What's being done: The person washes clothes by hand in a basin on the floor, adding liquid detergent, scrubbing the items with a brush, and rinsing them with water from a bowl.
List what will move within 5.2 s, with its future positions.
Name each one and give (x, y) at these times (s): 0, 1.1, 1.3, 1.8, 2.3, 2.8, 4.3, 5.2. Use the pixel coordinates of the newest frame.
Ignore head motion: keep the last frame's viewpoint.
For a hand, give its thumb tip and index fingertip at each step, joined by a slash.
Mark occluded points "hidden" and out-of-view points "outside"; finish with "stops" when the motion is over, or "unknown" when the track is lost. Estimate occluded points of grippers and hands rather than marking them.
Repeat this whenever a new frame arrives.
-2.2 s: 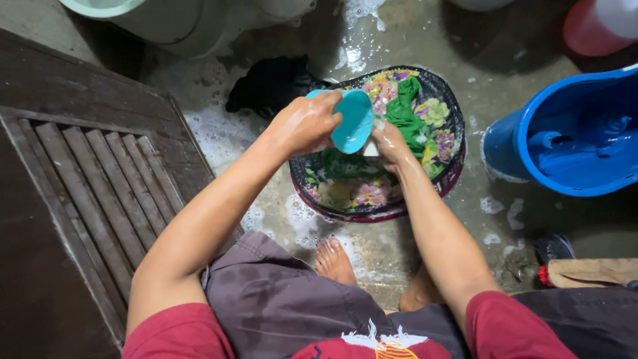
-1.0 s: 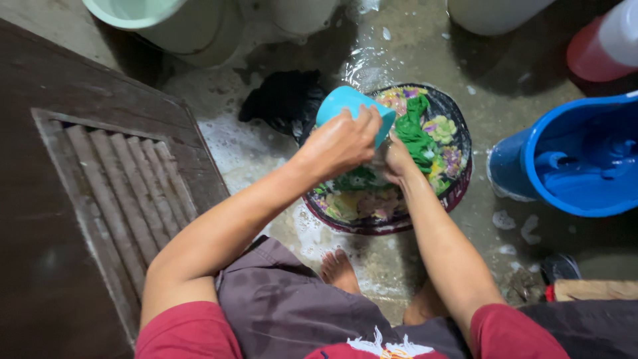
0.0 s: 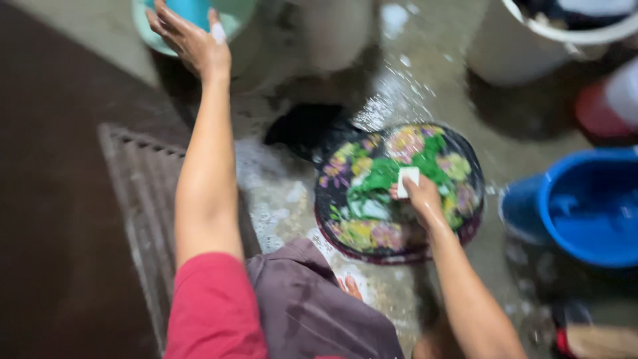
turquoise plastic water dipper: (187, 12) hidden hidden (197, 37) stops
white soap bar: (408, 182) (443, 146) (455, 172) (478, 194) (473, 152) (465, 135) hidden hidden
green garment: (389, 179) (389, 179) (389, 179) (420, 174) (431, 161) (437, 163) (428, 156) (430, 157)
left hand: (221, 14)/(171, 2) (436, 125)/(440, 145) (463, 147)/(469, 158) (424, 186)/(430, 168) (424, 167)/(413, 137) (410, 174)/(399, 147) (362, 186)/(373, 188) (384, 170)/(395, 173)
right hand: (406, 179)/(401, 177) (453, 166)/(457, 163) (462, 181)/(472, 167) (480, 185)/(489, 184) (464, 166)/(468, 145) (454, 142)/(457, 133) (365, 183)/(369, 167) (386, 166)/(382, 157)

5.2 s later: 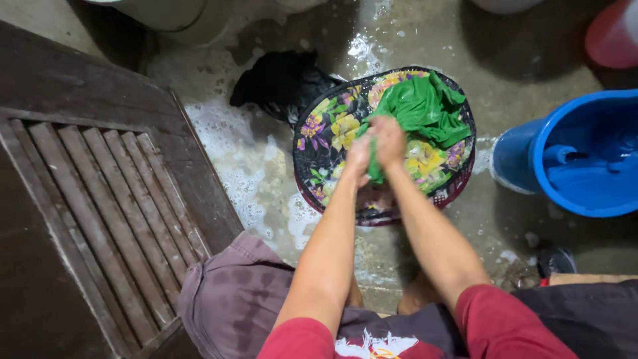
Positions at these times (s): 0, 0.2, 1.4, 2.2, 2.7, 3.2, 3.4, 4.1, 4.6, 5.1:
white soap bar: hidden (367, 143) hidden hidden hidden hidden hidden hidden hidden (430, 117)
green garment: (417, 115) (418, 118) (409, 125) (408, 120) (412, 123) (416, 119) (417, 124) (427, 122) (433, 118) (429, 129)
left hand: (370, 132)/(382, 135) (363, 118)/(373, 116) (381, 126)/(400, 114) (366, 122)/(382, 107) (362, 129)/(376, 115) (374, 131)/(387, 128) (359, 117)/(379, 126) (365, 121)/(379, 115) (382, 126)/(392, 122) (414, 134)/(422, 134)
right hand: (371, 127)/(366, 117) (360, 134)/(368, 122) (380, 116)/(380, 100) (372, 123)/(380, 100) (368, 135)/(370, 112) (390, 115)/(395, 98) (370, 141)/(380, 122) (374, 132)/(374, 111) (397, 117)/(401, 98) (425, 112)/(429, 99)

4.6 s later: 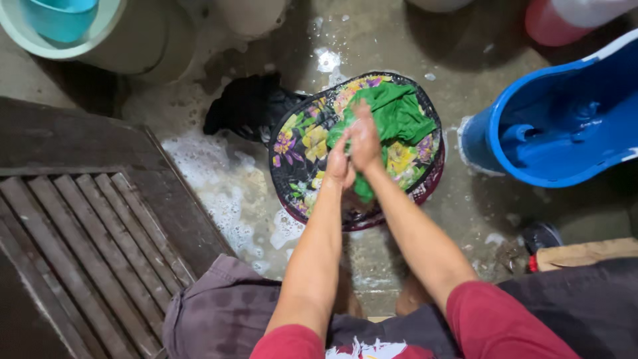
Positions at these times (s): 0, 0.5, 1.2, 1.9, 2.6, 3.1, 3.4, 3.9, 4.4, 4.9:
white soap bar: hidden (389, 119) (353, 144) (358, 130) (314, 171) (360, 136) (368, 128) (341, 129) (317, 126) (345, 157)
green garment: (386, 122) (380, 133) (347, 133) (351, 158) (349, 149) (339, 157) (341, 151) (333, 165) stops
left hand: (346, 135)/(356, 130) (372, 139)/(380, 138) (328, 132)/(328, 135) (343, 140)/(352, 140) (321, 142)/(333, 141) (312, 150)/(292, 148) (332, 129)/(329, 132) (341, 124)/(340, 122) (210, 75)/(210, 75) (56, 8)/(23, 15)
right hand: (355, 125)/(356, 106) (383, 115)/(385, 103) (340, 137)/(344, 137) (362, 117)/(352, 116) (313, 165)/(314, 150) (361, 123)/(366, 111) (355, 136)/(366, 114) (351, 126)/(356, 128) (314, 126)/(314, 131) (339, 157)/(341, 157)

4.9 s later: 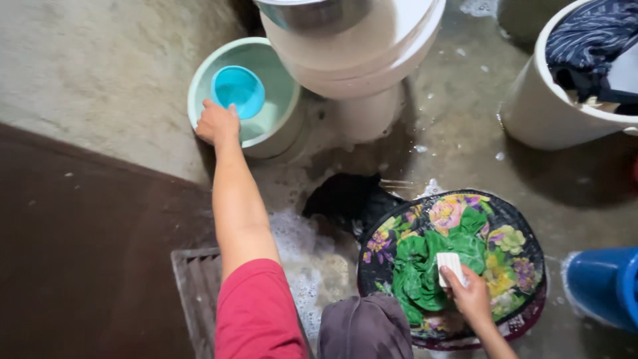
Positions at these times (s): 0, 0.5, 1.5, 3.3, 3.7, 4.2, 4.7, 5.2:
turquoise plastic water dipper: (238, 92) (249, 80) (426, 202) (239, 104) stops
white soap bar: (450, 269) (446, 262) hidden (574, 221) outside outside outside hidden
left hand: (233, 105)/(210, 107) (237, 100)/(245, 99) (407, 224)/(401, 222) (371, 188)/(369, 189) (480, 273)/(470, 264) (479, 267)/(486, 257) (481, 266)/(487, 253) (485, 271)/(492, 254)
right hand: (445, 269)/(443, 267) (443, 261)/(438, 264) (421, 236)/(427, 226) (596, 220)/(604, 210) outside outside outside outside

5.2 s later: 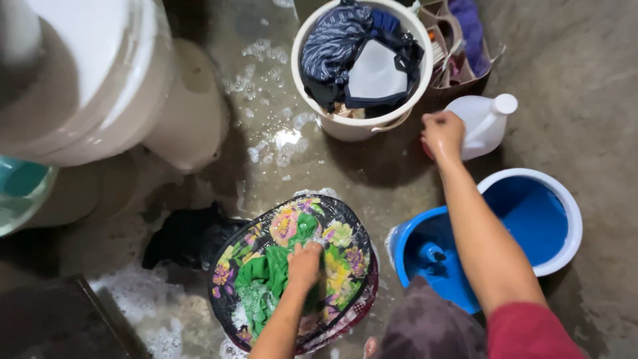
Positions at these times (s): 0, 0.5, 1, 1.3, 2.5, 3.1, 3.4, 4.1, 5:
green garment: (274, 274) (278, 289) (268, 304) stops
jug of pink liquid detergent: (474, 128) (454, 145) (271, 253) (206, 303) outside outside outside outside (163, 353)
white jug cap: (505, 104) (493, 116) (263, 262) (123, 327) outside (207, 335) (210, 342) (214, 338) (227, 326)
left hand: (315, 266)/(319, 247) (331, 283)/(328, 261) (261, 301)/(264, 283) (170, 323)/(184, 319) (172, 353)/(168, 345) (203, 344)/(189, 344) (210, 340)/(196, 339) (206, 341)/(201, 333) (211, 332)/(199, 326)
right hand: (430, 116)/(434, 119) (469, 128)/(463, 132) (270, 291)/(260, 288) (140, 338)/(164, 324) outside (220, 332)/(206, 312) (223, 341)/(208, 320) (226, 340)/(211, 322) (239, 326)/(224, 308)

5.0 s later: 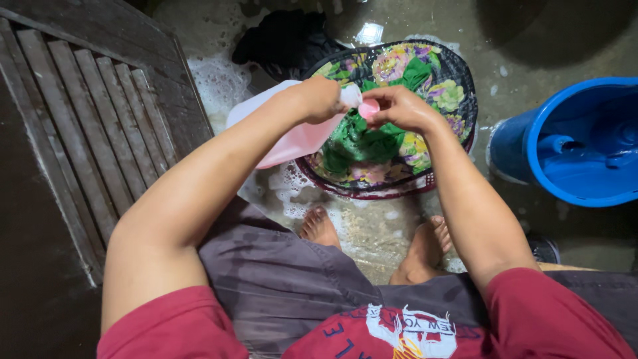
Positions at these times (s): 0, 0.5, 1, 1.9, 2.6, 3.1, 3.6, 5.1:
jug of pink liquid detergent: (284, 125) (296, 110) (310, 111) (430, 47) (630, 1) outside outside outside
white jug cap: (369, 109) (370, 78) (363, 49) hidden outside hidden hidden hidden
dark scrub brush: (543, 250) (543, 250) (543, 250) (543, 250) (543, 250) (543, 250) (543, 250) (469, 164)
wooden broom with blue handle: hidden hidden hidden hidden outside outside (622, 297) (612, 256)
left hand: (345, 114)/(330, 108) (343, 86)/(322, 80) (356, 81)/(337, 77) (460, 56)/(445, 30) outside/(637, 8) outside outside (436, 154)/(455, 136)
right hand: (371, 120)/(359, 100) (373, 85)/(364, 72) (371, 74)/(353, 41) outside outside (571, 248)/(570, 248) (581, 289)/(596, 288) (480, 195)/(495, 171)

